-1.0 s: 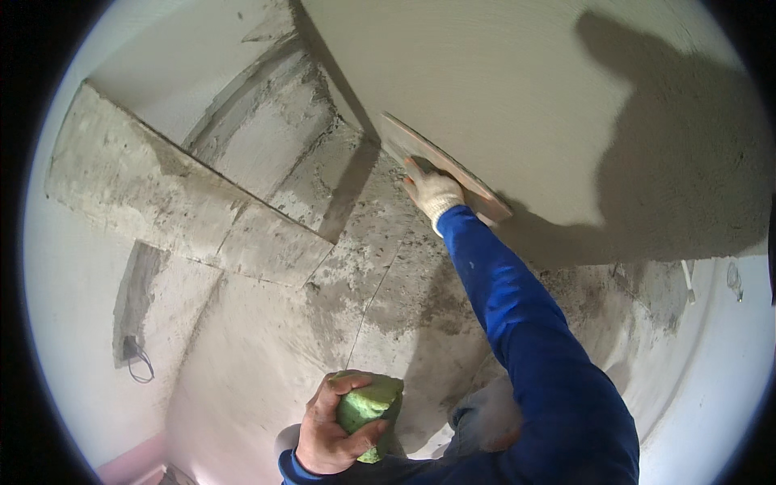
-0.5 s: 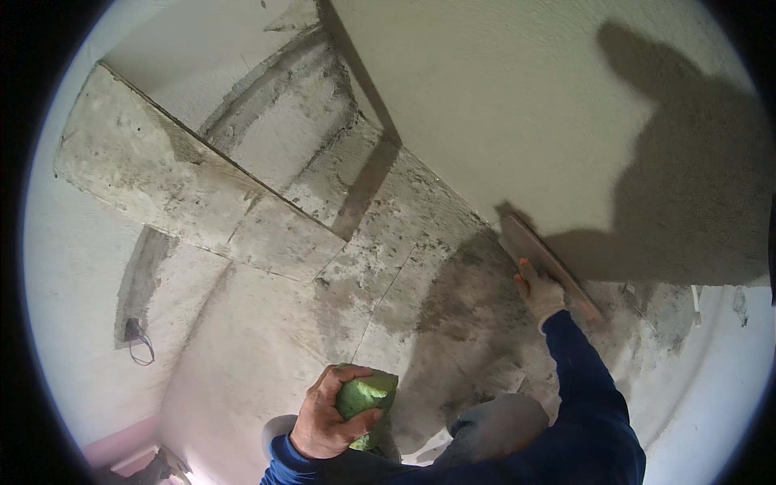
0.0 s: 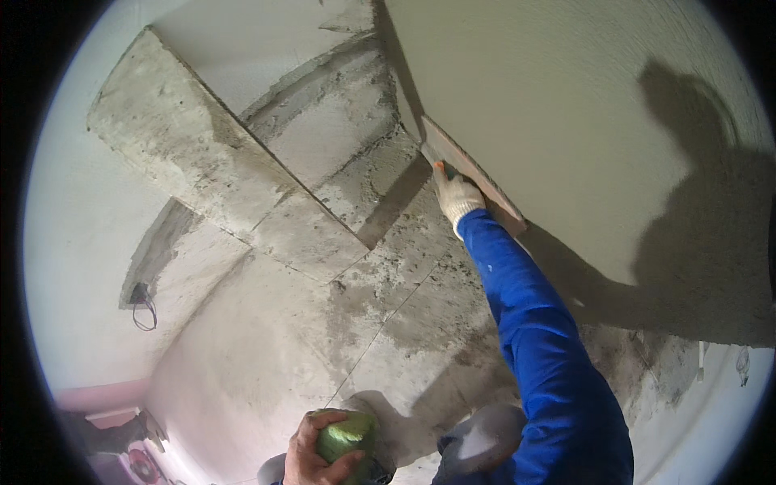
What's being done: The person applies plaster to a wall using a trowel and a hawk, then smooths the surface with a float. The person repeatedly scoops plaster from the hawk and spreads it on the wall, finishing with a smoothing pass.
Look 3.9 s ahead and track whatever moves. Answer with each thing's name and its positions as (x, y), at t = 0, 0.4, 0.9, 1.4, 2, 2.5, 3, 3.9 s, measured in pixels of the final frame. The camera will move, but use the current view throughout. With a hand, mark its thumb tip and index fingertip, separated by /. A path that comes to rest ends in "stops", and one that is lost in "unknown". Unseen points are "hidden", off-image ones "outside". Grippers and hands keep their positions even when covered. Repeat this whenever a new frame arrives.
rectangular plastering float: (473, 177) (533, 58) (548, 190) (470, 139) (655, 148) (478, 180) (597, 310) (723, 315)
green sponge: (348, 444) (340, 441) (293, 427) (311, 430) (339, 400) (327, 422) (373, 393) (428, 320)
left hand: (355, 450)/(347, 415) (352, 457)/(343, 417) (309, 439)/(296, 404) (325, 440)/(313, 401) (352, 416)/(343, 372) (334, 431)/(323, 391) (380, 406)/(380, 364) (433, 323)/(433, 291)
right hand: (441, 190)/(443, 162) (464, 81)/(491, 48) (520, 209)/(532, 171) (426, 148)/(430, 123) (611, 178)/(642, 141) (445, 195)/(447, 168) (573, 328)/(577, 301) (709, 336)/(710, 312)

